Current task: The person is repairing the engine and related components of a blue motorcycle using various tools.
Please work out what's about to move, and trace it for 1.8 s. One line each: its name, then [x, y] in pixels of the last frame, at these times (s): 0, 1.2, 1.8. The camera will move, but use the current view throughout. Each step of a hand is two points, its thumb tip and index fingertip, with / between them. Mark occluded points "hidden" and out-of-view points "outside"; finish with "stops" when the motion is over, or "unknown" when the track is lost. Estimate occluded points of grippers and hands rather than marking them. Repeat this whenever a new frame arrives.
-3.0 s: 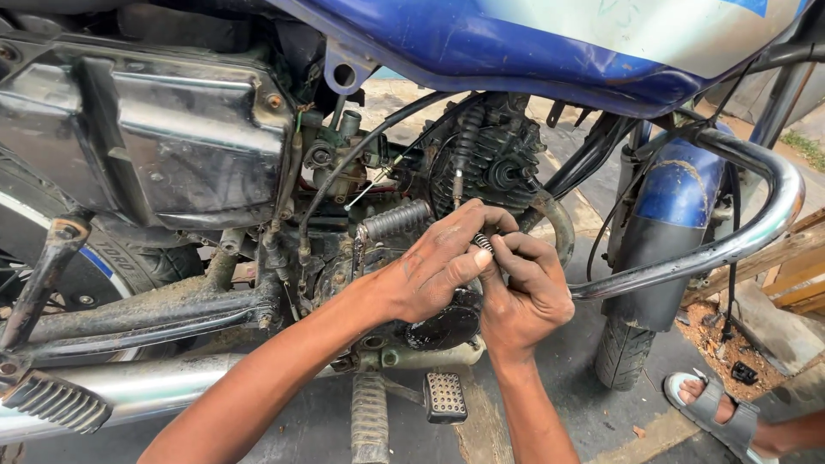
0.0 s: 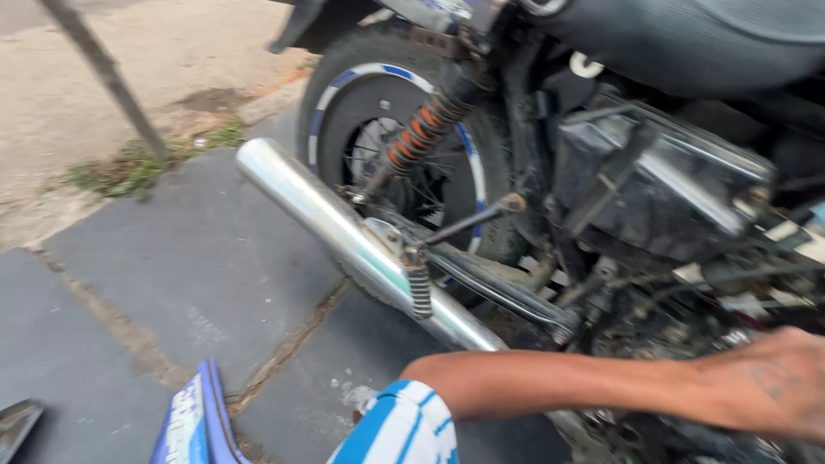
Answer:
left hand: outside [795, 432]/[815, 434] [809, 397]/outside
right hand: [772, 359]/[805, 365] outside [824, 441]/outside

